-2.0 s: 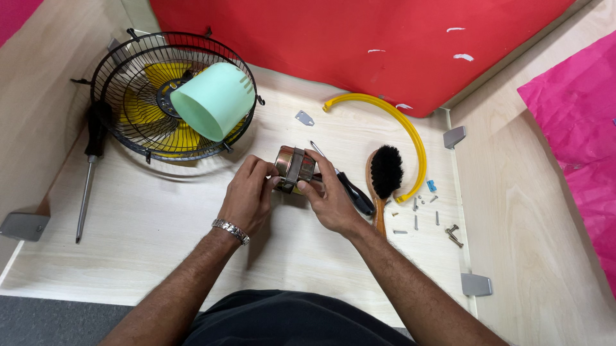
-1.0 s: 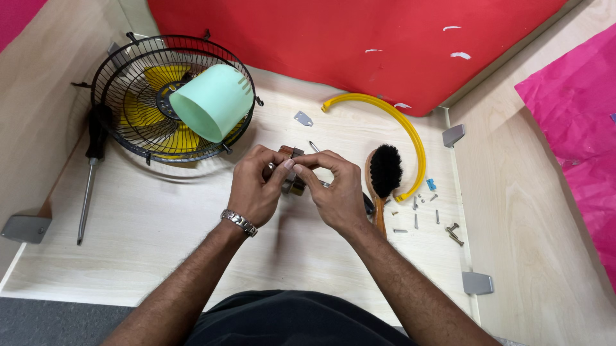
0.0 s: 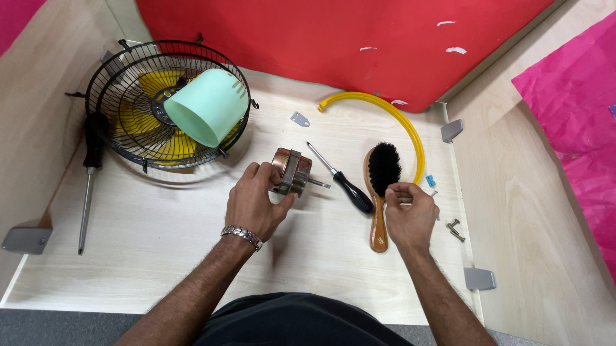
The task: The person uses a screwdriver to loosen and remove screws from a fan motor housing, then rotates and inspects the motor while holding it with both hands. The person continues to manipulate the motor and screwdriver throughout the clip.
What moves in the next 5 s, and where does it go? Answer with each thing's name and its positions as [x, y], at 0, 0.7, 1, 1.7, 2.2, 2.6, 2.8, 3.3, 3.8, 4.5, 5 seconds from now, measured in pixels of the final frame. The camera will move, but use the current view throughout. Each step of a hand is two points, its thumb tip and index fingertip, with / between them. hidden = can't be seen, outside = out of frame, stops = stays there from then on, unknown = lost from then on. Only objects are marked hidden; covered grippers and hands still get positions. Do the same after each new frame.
long silver screw: hidden hidden hidden [296, 187] [295, 185] [301, 184] [303, 181] [354, 185] [396, 212] hidden hidden
left hand: [291, 200]/[274, 184] [289, 191]/[272, 179] [288, 191]/[273, 183] [288, 186]/[277, 185] [289, 186]/[278, 187] [291, 187]/[279, 187] [290, 187]/[281, 189] [288, 190]/[274, 175] [281, 194]/[268, 181] [291, 204]/[268, 145] [294, 193]/[271, 154]
right hand: [390, 192]/[390, 189] [395, 213]/[396, 210] [391, 207]/[392, 203] [296, 194]/[300, 188] [299, 190]/[299, 186] [305, 185]/[304, 183] [310, 181]/[307, 177] [353, 187]/[348, 179] [403, 219]/[401, 214] [365, 201]/[370, 195] [306, 194]/[322, 157]

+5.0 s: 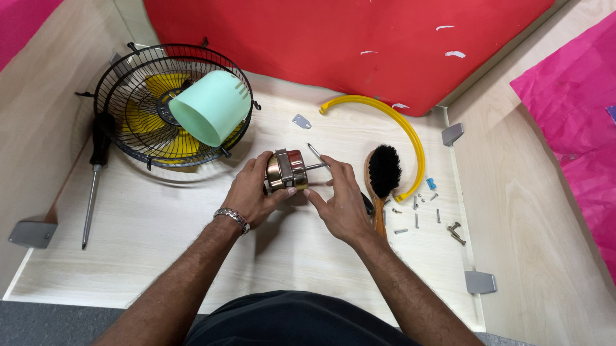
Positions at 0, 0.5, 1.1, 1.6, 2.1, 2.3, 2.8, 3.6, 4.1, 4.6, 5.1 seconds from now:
metal fan motor: [287, 170] [284, 175] [287, 176] [284, 176] [286, 174] [287, 176] [291, 175] [282, 175] [314, 187] [324, 188] [324, 187]
small black-handled screwdriver: [338, 178] [338, 178] [338, 178] [338, 178] [343, 176] [341, 181] [339, 181] [248, 170] [258, 178] [265, 189] [262, 191]
left hand: [295, 193]/[273, 154] [288, 177]/[268, 183] [293, 168]/[265, 160] [291, 179]/[266, 164] [292, 199]/[271, 157] [283, 197]/[268, 156] [273, 181]/[273, 158] [247, 180]/[251, 187] [262, 188]/[254, 196] [264, 203]/[253, 195] [261, 204]/[252, 198]
right hand: [306, 193]/[323, 157] [301, 186]/[306, 173] [296, 190]/[305, 202] [331, 210]/[341, 199] [334, 193]/[341, 187] [348, 194]/[362, 180] [335, 195]/[336, 203] [271, 184]/[268, 155] [298, 183]/[317, 167] [311, 182]/[325, 169] [311, 181]/[324, 168]

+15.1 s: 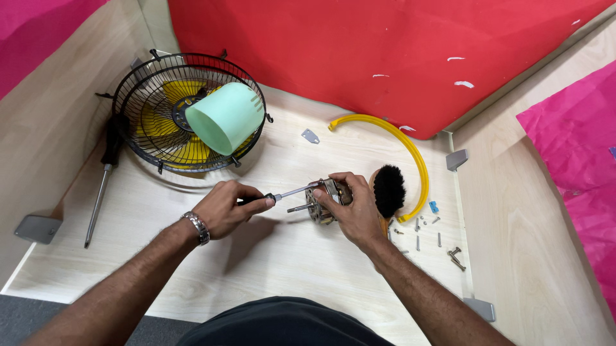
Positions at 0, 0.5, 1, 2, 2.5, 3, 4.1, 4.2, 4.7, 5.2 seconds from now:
left hand: [273, 204]/[259, 209] [272, 206]/[255, 201] [270, 200]/[256, 202] [272, 201]/[259, 201] [277, 204]/[261, 193] [284, 208]/[263, 196] [277, 198]/[261, 201] [277, 192]/[263, 202] [278, 200]/[261, 199] [278, 206]/[259, 197]

